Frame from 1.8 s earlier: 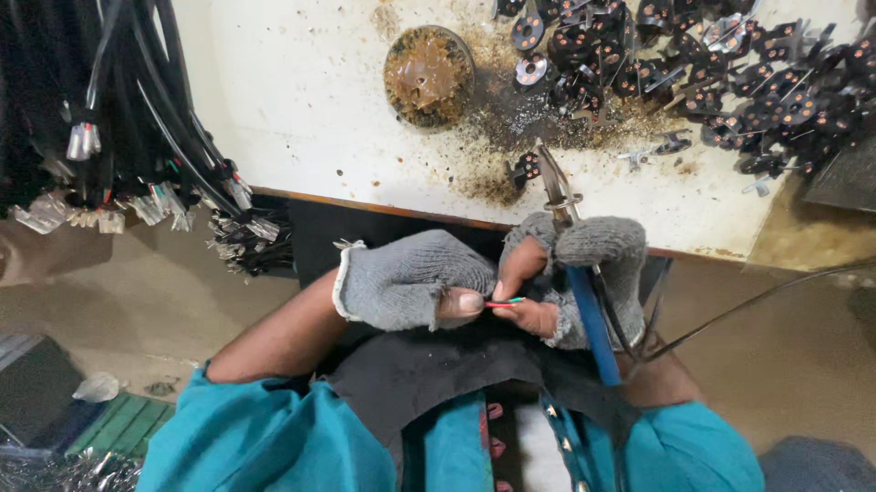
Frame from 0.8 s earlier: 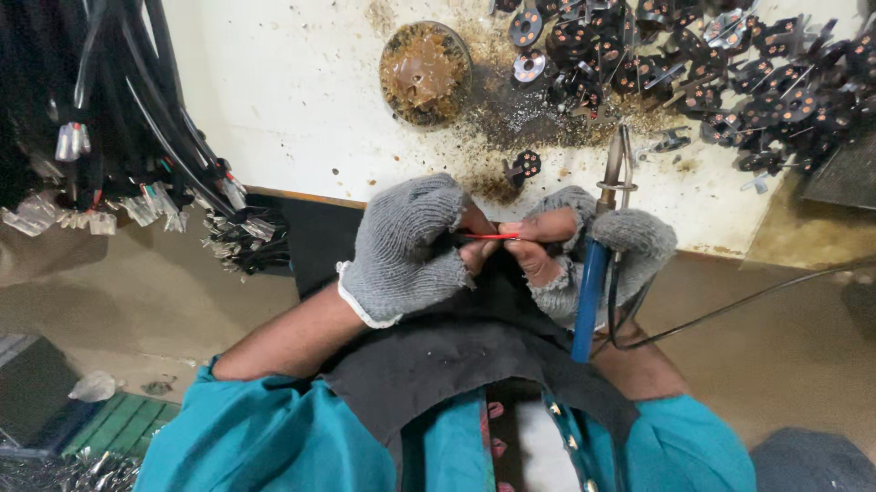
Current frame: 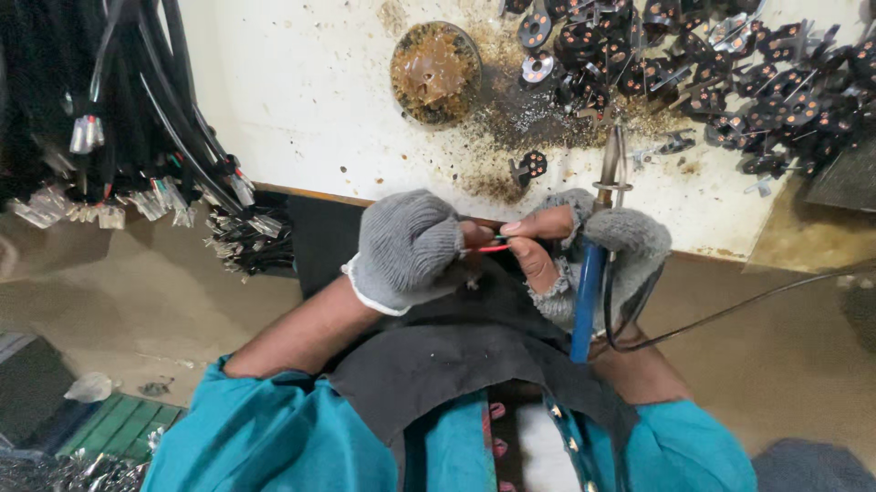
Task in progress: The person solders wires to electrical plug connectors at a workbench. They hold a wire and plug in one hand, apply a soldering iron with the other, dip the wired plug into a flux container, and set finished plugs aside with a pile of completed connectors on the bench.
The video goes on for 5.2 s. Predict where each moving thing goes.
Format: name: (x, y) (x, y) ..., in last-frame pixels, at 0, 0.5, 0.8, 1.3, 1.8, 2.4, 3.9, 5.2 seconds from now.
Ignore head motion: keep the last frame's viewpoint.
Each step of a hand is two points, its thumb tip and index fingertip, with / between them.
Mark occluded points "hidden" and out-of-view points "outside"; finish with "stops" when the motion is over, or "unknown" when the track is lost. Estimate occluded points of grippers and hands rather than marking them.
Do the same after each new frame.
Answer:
blue-handled soldering iron: (595, 249) (602, 220) (577, 222) (594, 263) (572, 293) (556, 288) (555, 288) (585, 239)
black cable with red and green wires: (485, 246) (349, 122) (357, 116) (490, 205) (496, 202) stops
round black plug connector: (531, 165) (531, 165) (531, 170) (512, 187) (513, 184) stops
left hand: (476, 265)/(476, 240) (390, 121)/(368, 124) (399, 111)/(376, 114) (480, 232)/(471, 202) (486, 227)/(474, 203) (494, 223)/(487, 197) (496, 227)/(492, 189) (499, 218)/(494, 187)
right hand: (519, 233)/(554, 230) (556, 186)/(558, 166) (540, 194)/(549, 198) (543, 291)/(567, 221) (539, 278)/(550, 259) (526, 277)/(543, 294) (526, 267)/(545, 292) (532, 212)/(529, 194)

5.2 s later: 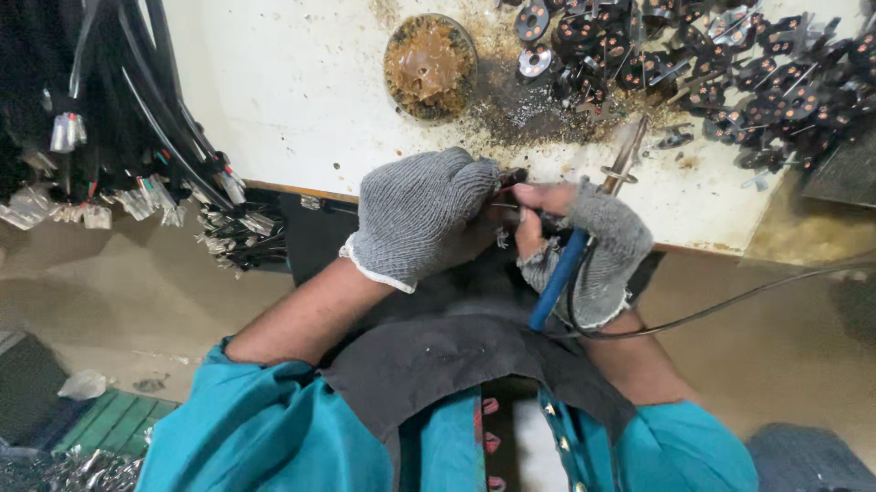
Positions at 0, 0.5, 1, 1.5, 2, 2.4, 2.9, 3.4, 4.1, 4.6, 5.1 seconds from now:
blue-handled soldering iron: (582, 235) (676, 226) (603, 213) (611, 225) (609, 227) (607, 233) (625, 263) (626, 224) (620, 225) (593, 263) (546, 228)
black cable with red and green wires: (497, 195) (499, 192) (508, 191) (503, 210) (504, 213) (497, 220) (471, 250) (326, 108) (337, 109) (452, 250) (471, 202)
round black plug connector: (513, 178) (510, 179) (514, 172) (512, 177) (515, 165) (513, 165) (477, 198) (331, 19) (344, 30) (499, 211) (485, 188)
left hand: (495, 214)/(490, 183) (492, 202)/(481, 189) (499, 228)/(495, 182) (494, 237)/(486, 208) (491, 230)/(485, 205) (491, 240)/(489, 199) (468, 263)/(462, 238) (377, 96)/(351, 112) (379, 105)/(358, 119) (486, 277)/(470, 266) (467, 219)/(453, 201)
right hand: (528, 208)/(525, 189) (594, 181)/(618, 173) (514, 218)/(531, 207) (525, 215)/(527, 206) (524, 220)/(604, 205) (525, 231)/(603, 216) (530, 249)/(540, 240) (541, 180)/(589, 180) (540, 186)/(564, 191) (503, 238)/(523, 202) (493, 200)/(501, 186)

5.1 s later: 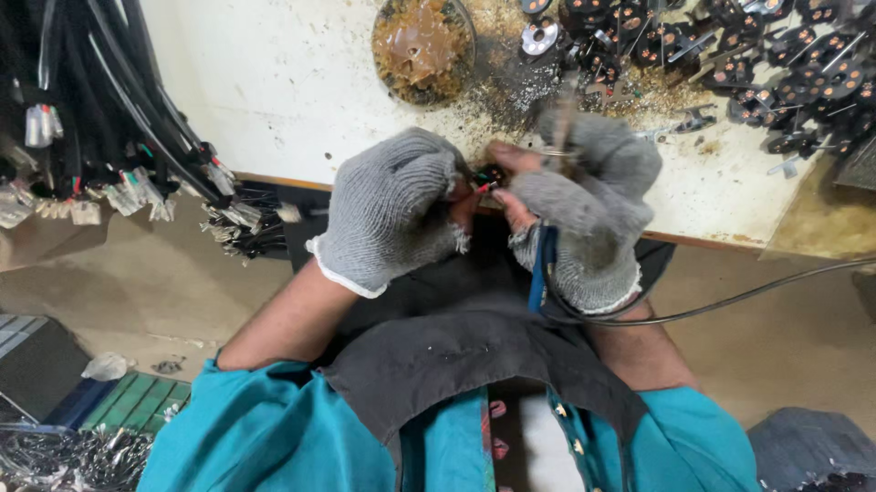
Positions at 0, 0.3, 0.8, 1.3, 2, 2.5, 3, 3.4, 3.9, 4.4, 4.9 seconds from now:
blue-handled soldering iron: (553, 219) (561, 212) (560, 205) (555, 278) (554, 272) (562, 276) (548, 279) (543, 275) (549, 276) (729, 199) (728, 222)
black cable with red and green wires: (474, 191) (480, 183) (478, 181) (486, 180) stops
left hand: (469, 208)/(454, 190) (470, 199)/(464, 174) (480, 193)/(471, 175) (482, 194)/(475, 172) (482, 209)/(480, 174) (482, 200)/(479, 174) (487, 197)/(475, 177) (484, 193)/(478, 173) (485, 195)/(478, 174) (480, 196)/(476, 176) (481, 190)/(471, 178)
right hand: (497, 189)/(505, 173) (496, 189)/(517, 170) (503, 216)/(515, 184) (517, 274)/(522, 242) (515, 262)/(517, 246) (519, 263)/(527, 248) (513, 260)/(520, 249) (517, 258)/(519, 246) (527, 255)/(535, 248) (747, 208)/(763, 139) (629, 149)/(664, 160)

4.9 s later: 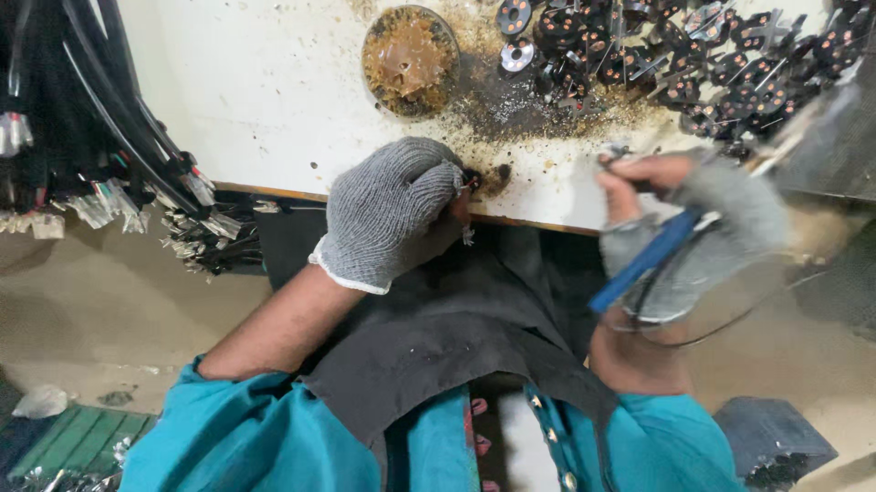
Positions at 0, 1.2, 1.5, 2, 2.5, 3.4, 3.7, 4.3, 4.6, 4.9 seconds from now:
blue-handled soldering iron: (684, 223) (529, 178) (508, 228) (569, 217) (555, 203) (615, 254) (592, 239) (579, 248) (590, 233) (588, 224)
black cable with red and green wires: (464, 186) (465, 179) (460, 176) (450, 199) hidden hidden hidden hidden hidden hidden
round black plug connector: (471, 178) (471, 176) (470, 173) (493, 190) hidden hidden hidden hidden hidden hidden
black cable with red and green wires: hidden hidden hidden hidden hidden (488, 250) (482, 233) (483, 260) (460, 240) (460, 232)
left hand: (460, 199)/(451, 186) (458, 203)/(451, 182) (461, 194)/(450, 180) (445, 220)/(446, 179) unknown
right hand: (595, 159)/(626, 168) (510, 171)/(511, 149) (481, 204)/(491, 184) (514, 199)/(505, 165) (515, 177)/(522, 165) (525, 240)/(526, 223) (502, 241)/(506, 229) (501, 257)/(507, 245) (498, 237)/(508, 221) (512, 246)/(522, 233)

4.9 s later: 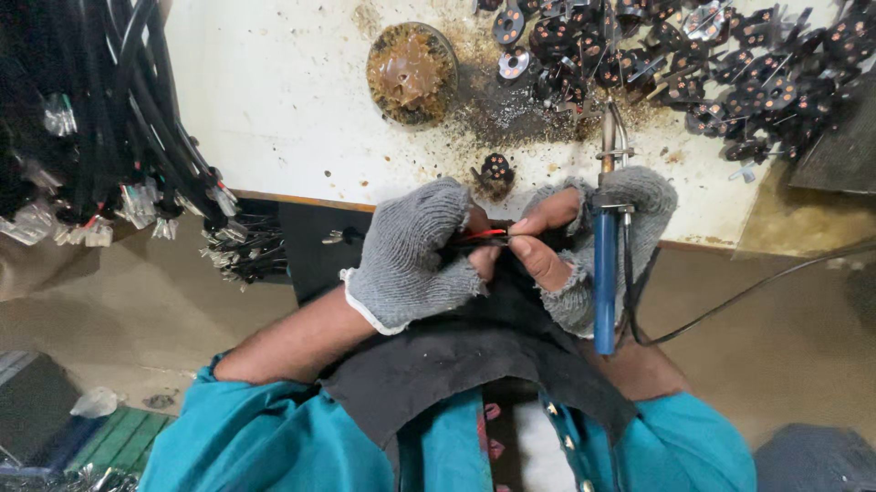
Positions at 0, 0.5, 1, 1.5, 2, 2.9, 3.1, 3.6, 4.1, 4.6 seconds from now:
blue-handled soldering iron: (605, 230) (594, 226) (585, 212) (550, 220) (557, 268) (539, 286) stops
black cable with red and green wires: (472, 238) (465, 233) (329, 126) (326, 133) (461, 191) (479, 193) stops
round black plug connector: (494, 168) (494, 168) (494, 168) (482, 183) stops
left hand: (490, 256)/(471, 239) (476, 245)/(454, 231) (375, 114)/(352, 117) (375, 126)/(359, 132) (460, 216)/(448, 195) (469, 224)/(461, 185) (472, 222)/(462, 187) (473, 220)/(458, 190) (477, 216)/(458, 191) (475, 220)/(465, 186)
right hand: (527, 252)/(538, 239) (517, 248)/(538, 232) (528, 182)/(535, 168) (492, 203)/(521, 202) (510, 278)/(540, 225) (511, 249)/(522, 277) (512, 253)/(526, 281) (518, 273)/(526, 248) (517, 259)/(533, 280) (517, 271)/(523, 255)

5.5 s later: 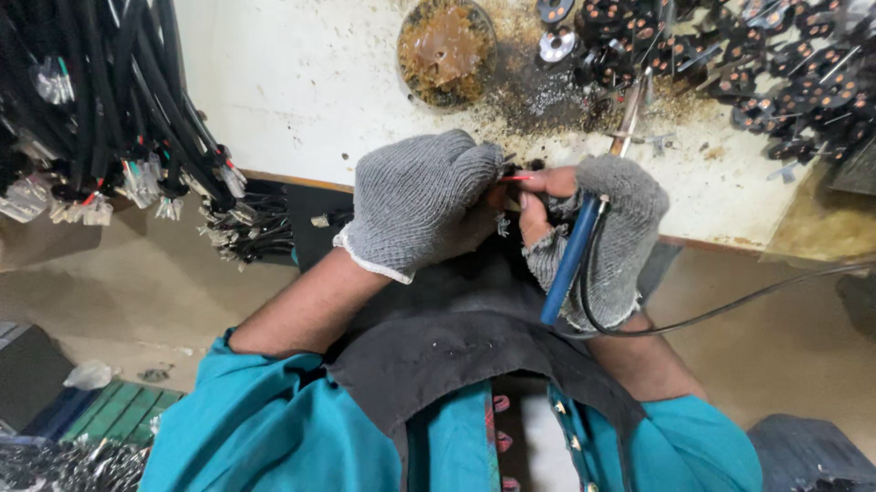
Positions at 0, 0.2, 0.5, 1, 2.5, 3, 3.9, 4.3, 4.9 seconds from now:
blue-handled soldering iron: (591, 205) (601, 201) (604, 210) (613, 232) (642, 255) (647, 217) (610, 244) (556, 222) (568, 213)
black cable with red and green wires: (504, 179) (505, 180) (490, 196) (500, 217) (390, 190) (333, 87) (430, 223) (471, 256) (473, 192)
round black plug connector: (508, 171) (509, 171) (513, 180) (518, 189) (397, 116) (357, 3) (482, 185) (510, 212) (495, 179)
left hand: (499, 191)/(480, 180) (498, 196)/(478, 185) (504, 214)/(489, 187) (493, 234)/(492, 209) (436, 185)/(413, 191) (376, 84)/(364, 87) (461, 248)/(443, 241) (483, 274)/(471, 249) (474, 210)/(465, 178)
right hand: (530, 196)/(576, 175) (525, 198)/(571, 171) (517, 197)/(531, 190) (529, 219)/(534, 221) (548, 230)/(556, 218) (566, 178)/(580, 190) (520, 216)/(545, 183) (518, 209)/(515, 195) (514, 200)/(526, 198)

